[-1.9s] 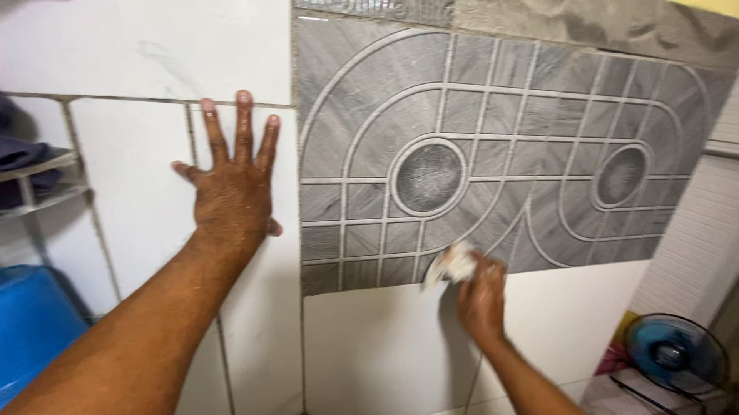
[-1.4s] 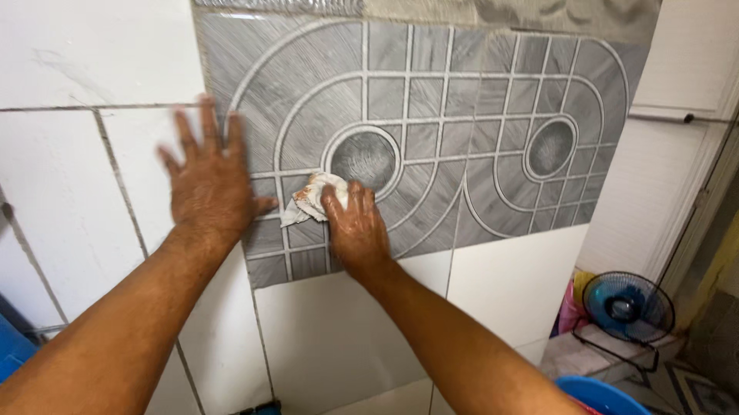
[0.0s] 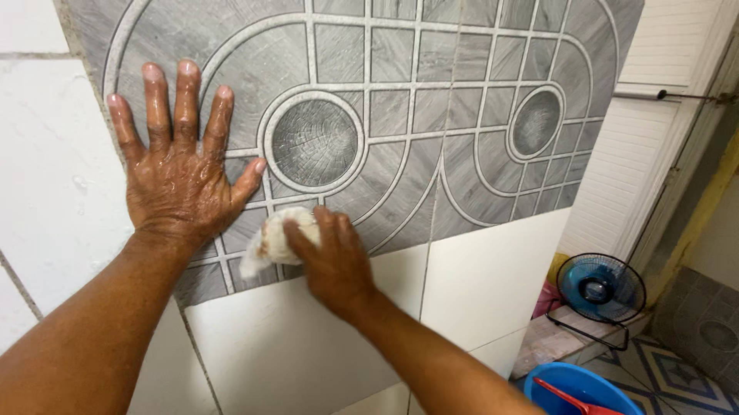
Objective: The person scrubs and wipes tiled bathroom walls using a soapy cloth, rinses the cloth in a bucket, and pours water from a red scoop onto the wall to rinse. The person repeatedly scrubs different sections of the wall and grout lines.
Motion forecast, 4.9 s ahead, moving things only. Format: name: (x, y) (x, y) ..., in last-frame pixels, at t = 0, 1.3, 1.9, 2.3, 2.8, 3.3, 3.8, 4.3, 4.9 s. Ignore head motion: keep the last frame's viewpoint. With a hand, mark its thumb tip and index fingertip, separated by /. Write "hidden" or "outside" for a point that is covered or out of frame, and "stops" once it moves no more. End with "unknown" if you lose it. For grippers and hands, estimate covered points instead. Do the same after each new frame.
white soapy cloth: (281, 239) (312, 211) (345, 222) (441, 217) (318, 150) (445, 134) (307, 205) (374, 175) (491, 29)
left hand: (269, 164)/(233, 85) (262, 160)/(233, 90) (262, 154)/(231, 84) (257, 155)/(226, 84) (258, 153)/(229, 81) (254, 153)/(227, 78) (251, 150)/(221, 75) (248, 145)/(211, 67) outside
right hand: (369, 217)/(371, 185) (453, 235)/(470, 212) (441, 233)/(459, 212) (458, 222)/(479, 202) (329, 166)/(330, 138) (440, 151)/(455, 123) (321, 217)/(314, 190) (389, 183)/(379, 159) (477, 47)/(499, 18)

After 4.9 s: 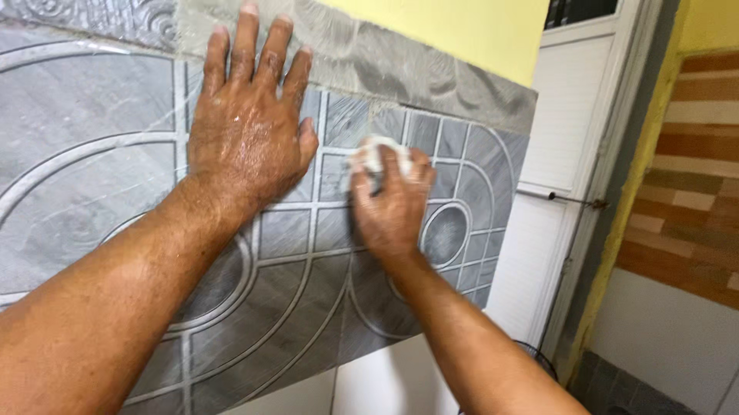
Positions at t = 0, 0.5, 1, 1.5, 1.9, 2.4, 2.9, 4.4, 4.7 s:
white soapy cloth: (378, 161) (469, 140) (394, 85) (465, 79) (485, 84) (457, 98) (480, 212) (397, 220) (406, 344)
left hand: (308, 125)/(304, 58) (357, 113)/(352, 41) (360, 62)/outside (377, 81)/(369, 9) (365, 88)/(369, 27) (365, 91)/(368, 31) (389, 144)/(396, 92) (352, 234)/(360, 187) (331, 248)/(337, 199)
right hand: (366, 174)/(383, 153) (466, 137)/(485, 127) (399, 119)/(401, 84) (448, 91)/(469, 62) (473, 94)/(485, 59) (450, 115)/(462, 85) (480, 226)/(497, 211) (394, 240)/(402, 217) (403, 331)/(415, 319)

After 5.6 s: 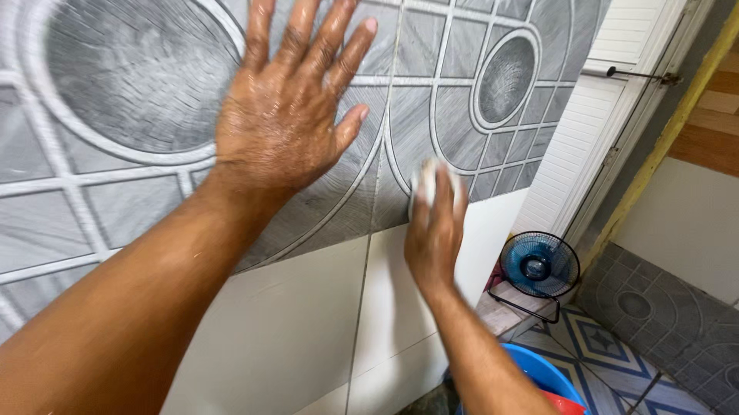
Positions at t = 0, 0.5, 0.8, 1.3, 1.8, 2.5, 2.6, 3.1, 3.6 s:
white soapy cloth: (434, 187) (481, 194) (471, 185) (455, 204) (392, 330) (431, 280) (428, 294) (473, 239) (467, 238)
left hand: (373, 105)/(373, 26) (462, 146)/(476, 77) (447, 145)/(457, 79) (393, 224)/(395, 166) (376, 261)/(376, 192) (353, 275)/(385, 230) (353, 283)/(387, 241) (356, 292)/(390, 251) (359, 305)/(390, 264)
right hand: (424, 205)/(441, 179) (464, 210)/(474, 182) (453, 199)/(467, 178) (446, 217)/(456, 180) (391, 336)/(388, 321) (430, 272)/(443, 262) (437, 277)/(448, 273) (467, 243)/(481, 237) (468, 248)/(467, 241)

